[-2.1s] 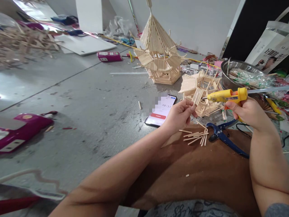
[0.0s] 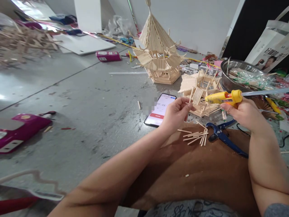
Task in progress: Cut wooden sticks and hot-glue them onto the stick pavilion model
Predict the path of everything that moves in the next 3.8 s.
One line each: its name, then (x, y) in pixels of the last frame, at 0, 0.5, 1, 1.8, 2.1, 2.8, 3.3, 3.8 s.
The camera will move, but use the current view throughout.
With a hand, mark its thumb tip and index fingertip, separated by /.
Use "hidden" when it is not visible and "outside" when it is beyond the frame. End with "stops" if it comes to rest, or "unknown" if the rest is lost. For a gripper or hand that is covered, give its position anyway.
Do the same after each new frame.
yellow hot glue gun: (226, 98) (230, 95) (234, 92) (228, 92) stops
thin wooden stick: (191, 96) (202, 100) (201, 99) stops
left hand: (193, 104)/(192, 104) (201, 109)/(199, 115) (202, 105)/(200, 112) (201, 103)/(200, 110) (202, 103)/(200, 110) (201, 103)/(199, 111) (202, 102)/(199, 111) (204, 104)/(198, 111)

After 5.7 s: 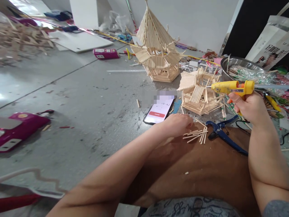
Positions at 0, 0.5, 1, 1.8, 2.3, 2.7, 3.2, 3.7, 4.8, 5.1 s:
yellow hot glue gun: hidden hidden hidden (236, 91) (236, 91) (236, 91) (238, 90) (235, 91) (234, 92) (231, 94)
thin wooden stick: hidden (186, 129) (188, 118) (198, 100) stops
left hand: (189, 130)/(190, 130) (179, 127)/(181, 129) (190, 123)/(192, 124) (195, 107)/(195, 109) stops

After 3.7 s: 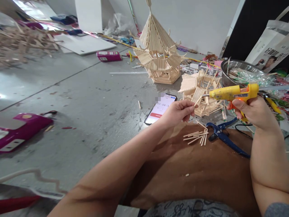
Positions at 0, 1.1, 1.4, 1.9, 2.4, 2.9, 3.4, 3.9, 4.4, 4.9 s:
yellow hot glue gun: (235, 93) (234, 94) (231, 96) (228, 98) (223, 97) (223, 97) (223, 97) (231, 95) (238, 92) (232, 91)
thin wooden stick: (198, 101) (198, 101) (197, 101) (197, 100) (195, 99) (195, 99) (193, 97) (201, 101) (204, 100) (203, 99)
left hand: (197, 109)/(196, 110) (197, 108)/(196, 110) (197, 108)/(195, 110) (196, 105)/(192, 109) (196, 104)/(192, 108) (196, 106)/(194, 108) (195, 103)/(191, 108) (198, 109)/(196, 114) (205, 107)/(201, 112) (204, 104)/(199, 111)
right hand: (232, 101)/(230, 102) (231, 101)/(228, 106) (228, 103)/(227, 105) (224, 107)/(226, 108) (219, 106)/(221, 106) (219, 105)/(222, 105) (219, 105)/(222, 105) (227, 103)/(229, 104) (233, 98)/(234, 102) (227, 98)/(229, 100)

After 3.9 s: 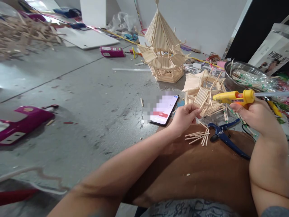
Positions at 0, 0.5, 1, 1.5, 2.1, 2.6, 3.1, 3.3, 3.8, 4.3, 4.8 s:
yellow hot glue gun: (235, 97) (243, 94) (236, 93) (232, 93) stops
left hand: (202, 109)/(199, 114) (208, 108)/(204, 113) (207, 105)/(202, 111) stops
right hand: (231, 105)/(233, 106) (238, 100)/(237, 103) (231, 100)/(233, 101) (228, 100)/(230, 98) (228, 100)/(230, 98) (228, 100)/(230, 98) (228, 100)/(229, 99) (228, 100)/(229, 99) (228, 101)/(228, 99) (230, 98)/(230, 99) (228, 99)/(229, 102)

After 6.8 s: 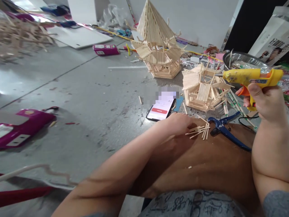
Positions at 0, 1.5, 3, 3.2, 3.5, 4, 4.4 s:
yellow hot glue gun: (254, 78) (240, 85) (236, 88) (237, 86) (237, 85) (227, 86) (219, 87)
thin wooden stick: (194, 129) (201, 94) (198, 94) (196, 92) (196, 91) (193, 92) (192, 92)
left hand: (189, 130)/(188, 131) (198, 102)/(198, 103) (196, 102)/(196, 101) (194, 99)/(190, 103) (196, 97)/(190, 101) (193, 100)/(190, 100) (193, 99)/(189, 101)
right hand: (248, 84)/(245, 90) (238, 91)/(236, 94) (233, 94)/(232, 99) (235, 92)/(233, 95) (235, 91)/(233, 92) unknown

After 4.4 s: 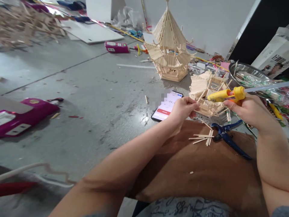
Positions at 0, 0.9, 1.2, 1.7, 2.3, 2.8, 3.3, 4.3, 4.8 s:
yellow hot glue gun: (228, 95) (224, 94) (224, 94) (239, 91) (237, 93) (233, 93) (230, 93) (233, 92) (248, 90)
thin wooden stick: (200, 97) (200, 97) (200, 97) (202, 98) (206, 96) stops
left hand: (200, 104)/(196, 105) (200, 104)/(197, 105) (201, 103)/(196, 106) (203, 104)/(196, 107) (206, 104)/(200, 106) (206, 102)/(202, 105) (206, 102)/(202, 105) (206, 105)/(203, 106) (204, 126)/(201, 125)
right hand: (225, 103)/(225, 102) (220, 102)/(224, 102) (220, 102)/(224, 101) (234, 98)/(235, 101) (233, 100)/(232, 103) (228, 99)/(229, 104) (225, 98)/(228, 107) (228, 98)/(228, 104) (242, 96)/(240, 101)

